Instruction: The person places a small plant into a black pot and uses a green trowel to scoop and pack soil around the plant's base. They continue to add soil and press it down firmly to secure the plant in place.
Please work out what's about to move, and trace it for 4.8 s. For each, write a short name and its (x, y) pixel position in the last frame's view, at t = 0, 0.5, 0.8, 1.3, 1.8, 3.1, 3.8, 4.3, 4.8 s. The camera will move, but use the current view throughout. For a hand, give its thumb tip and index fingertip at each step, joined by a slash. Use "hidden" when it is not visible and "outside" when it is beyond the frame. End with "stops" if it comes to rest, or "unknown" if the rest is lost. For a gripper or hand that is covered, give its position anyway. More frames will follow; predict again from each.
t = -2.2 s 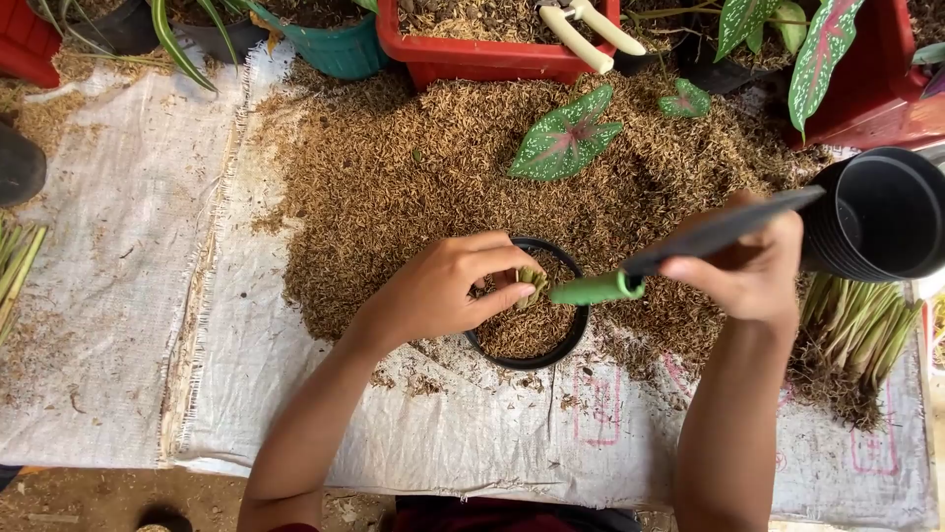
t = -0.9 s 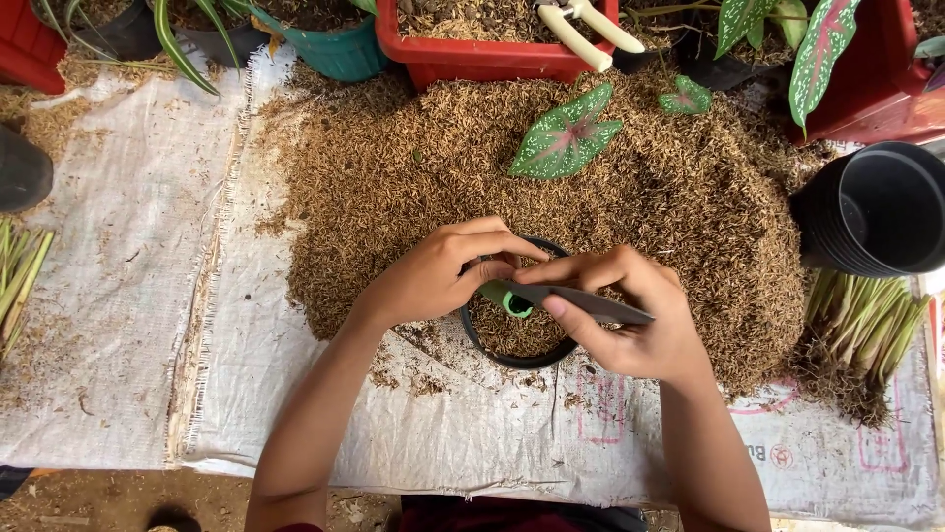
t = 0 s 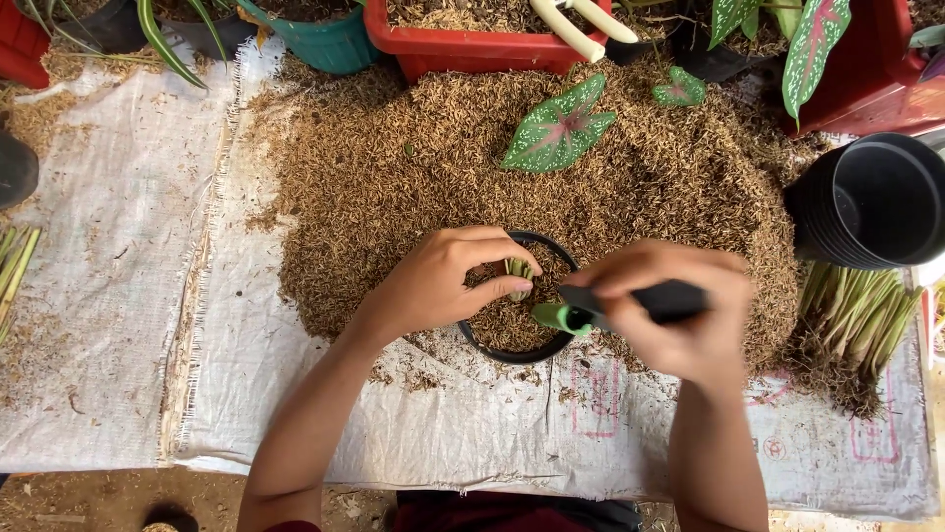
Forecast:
green-handled black trowel: (605, 304) (591, 328) (571, 336) (574, 322) (570, 344) (571, 351) (579, 333) (627, 351) (582, 325)
right hand: (603, 302)/(603, 300) (575, 314)/(569, 336) (559, 320)/(554, 343) (546, 308)/(542, 327) (551, 334)/(540, 352) (548, 337)/(538, 357) (557, 314)/(546, 335) (598, 338)/(590, 357) (562, 314)/(554, 332)

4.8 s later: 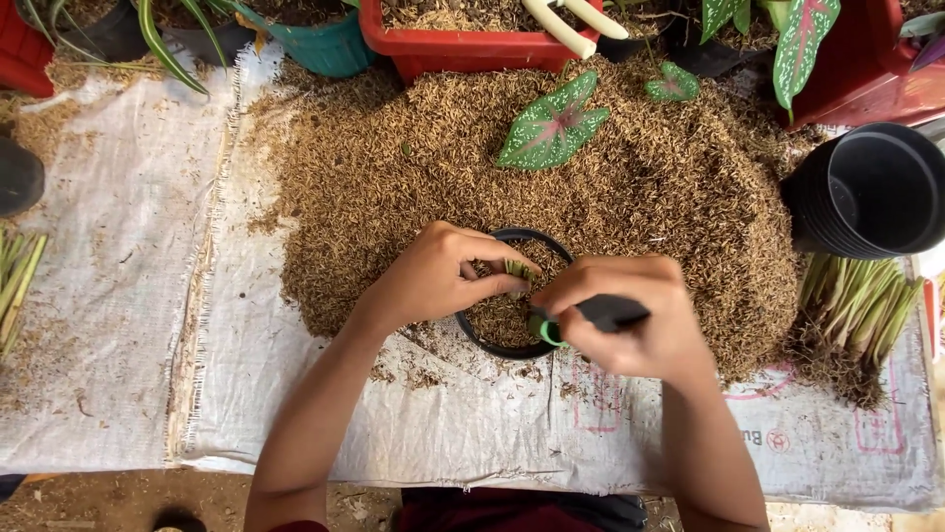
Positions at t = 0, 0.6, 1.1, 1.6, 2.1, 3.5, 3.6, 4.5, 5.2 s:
green-handled black trowel: (583, 315) (574, 312) (547, 338) (590, 330) (595, 322) (605, 333) (577, 322) (618, 290) (605, 287)
left hand: (524, 284)/(529, 266) (520, 279)/(528, 263) (526, 287)/(531, 269) (522, 282)/(526, 269) (499, 278)/(509, 220) (527, 297)/(547, 244) (530, 296)/(541, 265) (524, 292)/(529, 265) (517, 300)/(522, 287)
right hand: (563, 304)/(556, 322) (552, 294)/(547, 309) (528, 327)/(525, 343) (565, 319)/(559, 337) (576, 305)/(567, 323) (576, 315)/(568, 334) (551, 307)/(547, 323) (602, 271)/(595, 286) (600, 265)/(598, 277)

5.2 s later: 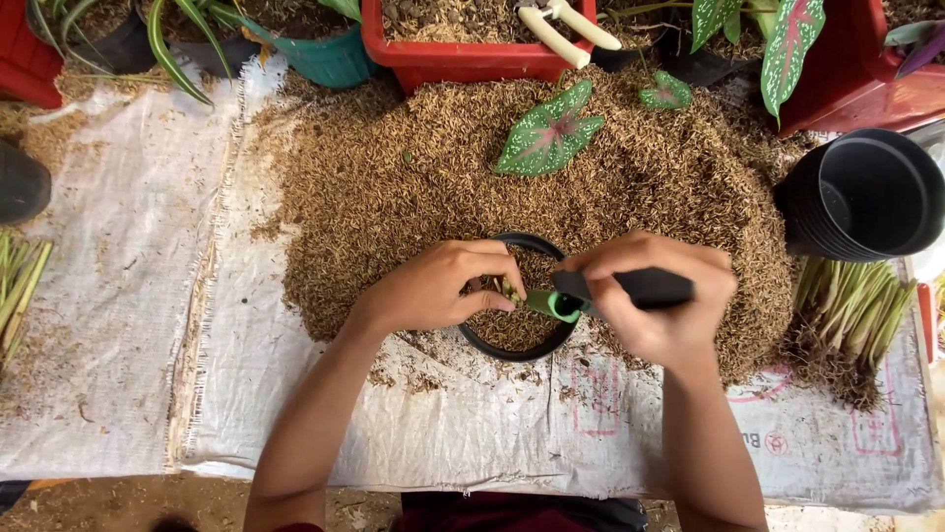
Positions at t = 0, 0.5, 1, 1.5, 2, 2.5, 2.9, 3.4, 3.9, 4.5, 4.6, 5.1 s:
green-handled black trowel: (598, 290) (617, 288) (605, 272) (593, 293) (589, 284) (602, 292) (596, 289) (618, 296) (619, 299) (591, 283) (585, 271) (577, 287)
left hand: (513, 304)/(518, 292) (502, 305)/(518, 275) (452, 270)/(473, 246) (461, 254)/(489, 238) (457, 268)/(496, 236) (472, 266)/(498, 232) (454, 280)/(496, 240) (458, 276)/(491, 241) (465, 275)/(486, 238) (462, 263)/(488, 228) (465, 274)/(482, 242) (456, 267)/(485, 243)
right hand: (593, 268)/(591, 280) (621, 274)/(625, 262) (609, 245)/(605, 256) (577, 275)/(569, 286) (593, 258)/(588, 269) (601, 267)/(596, 282) (581, 271)/(572, 279) (599, 274)/(591, 285) (624, 272)/(614, 291) (593, 256)/(585, 264) (582, 249)/(574, 253) (567, 267)/(558, 275)

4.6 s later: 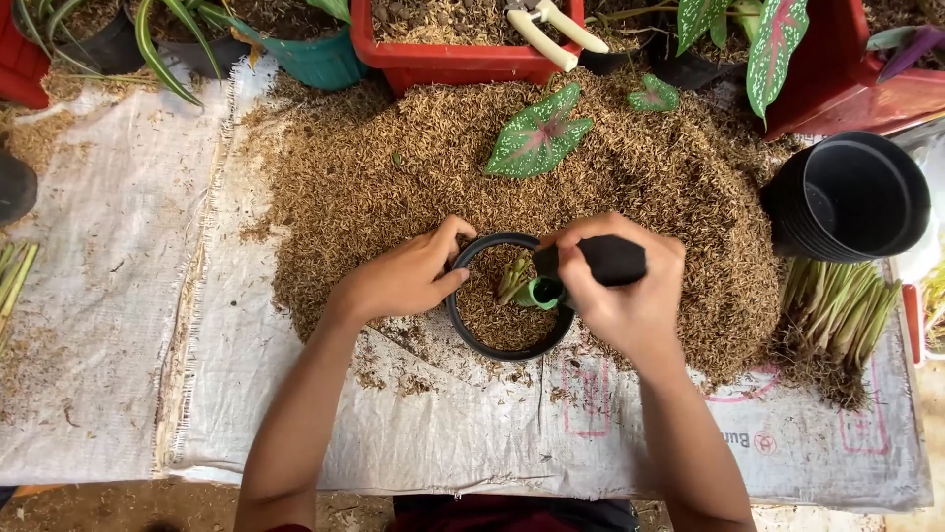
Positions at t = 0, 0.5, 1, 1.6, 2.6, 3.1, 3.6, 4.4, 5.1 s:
green-handled black trowel: (569, 269) (561, 286) (589, 301) (583, 285) (582, 287) (593, 269) (569, 277) (579, 247) (717, 195)
left hand: (452, 275)/(469, 243) (443, 269)/(471, 243) (442, 277)/(465, 249) (441, 283)/(471, 245) (437, 283)/(461, 254) (443, 276)/(467, 247) (450, 282)/(484, 237) (451, 284)/(483, 237) (448, 288)/(484, 229)
right hand: (565, 247)/(557, 251) (551, 266)/(542, 273) (587, 274)/(580, 289) (576, 259)/(566, 267) (584, 259)/(577, 273) (590, 244)/(582, 247) (559, 259)/(546, 261) (581, 219)/(579, 209) (630, 238)/(661, 122)

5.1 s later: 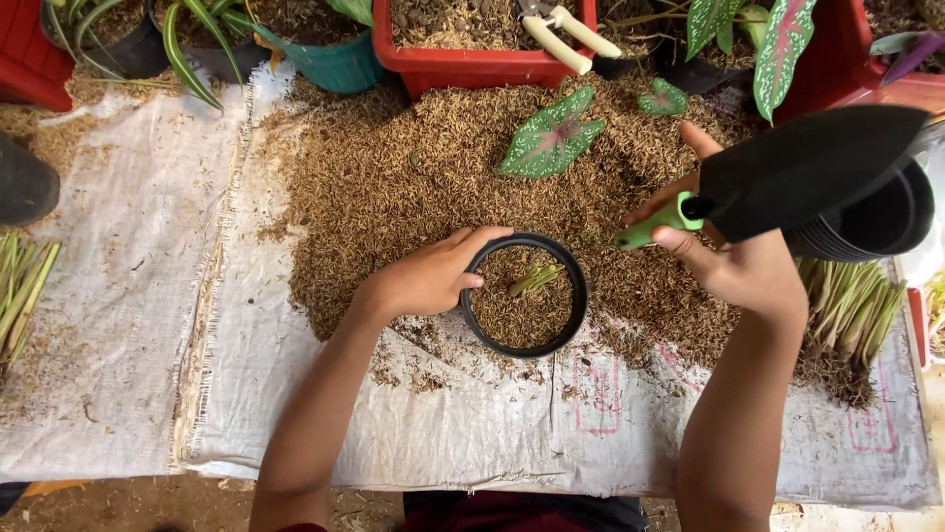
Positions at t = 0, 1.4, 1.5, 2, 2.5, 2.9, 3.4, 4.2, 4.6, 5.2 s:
green-handled black trowel: (738, 195) (612, 229) (600, 226) (570, 214) (555, 228) (588, 227) (585, 259) (582, 271) (585, 269) (593, 278)
black pot with soil: (523, 296) (520, 295) (521, 296) (519, 292) (524, 299) (521, 301) (525, 299) (522, 305) (517, 307) (514, 313)
left hand: (470, 283)/(506, 227) (470, 279)/(505, 233) (470, 279)/(505, 232) (469, 278)/(504, 234) (474, 281)/(503, 237) (474, 282)/(496, 241) (462, 284)/(490, 240) (469, 269)/(493, 251) (459, 280)/(472, 265) (464, 284)/(461, 271)
right hand: (652, 236)/(686, 125) (629, 251)/(626, 235) (612, 245)/(610, 229) (578, 224)/(568, 210) (567, 234)/(559, 222) (605, 240)/(595, 220) (606, 266)/(595, 252) (613, 281)/(606, 279) (617, 286)/(609, 282) (636, 301)/(620, 275)

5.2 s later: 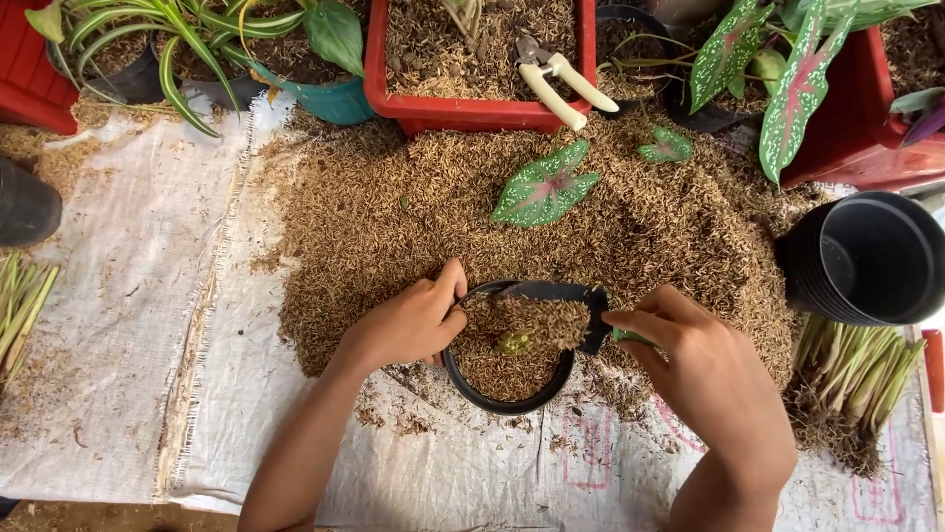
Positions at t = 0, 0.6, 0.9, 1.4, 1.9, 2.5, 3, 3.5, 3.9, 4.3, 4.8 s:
green-handled black trowel: (588, 319) (586, 320) (573, 302) (560, 292) (641, 264) (579, 264) (576, 262) (617, 298) (621, 320) (618, 336) (618, 351)
left hand: (457, 317)/(454, 304) (448, 324)/(452, 306) (459, 290)/(460, 277) (460, 297)/(470, 292) (469, 283)/(469, 286) (464, 293)/(466, 299) (458, 308)/(466, 296) (469, 292)/(478, 284) (468, 292)/(478, 285) (439, 328)/(471, 277) (449, 324)/(474, 279)
right hand: (631, 347)/(615, 318) (629, 345)/(615, 323) (625, 313)/(612, 295) (609, 295)/(590, 284) (673, 275)/(663, 265) (606, 281)/(598, 274) (607, 279)/(599, 272) (659, 325)/(646, 303) (670, 352)/(653, 331) (672, 367)/(650, 345) (672, 392)/(653, 365)

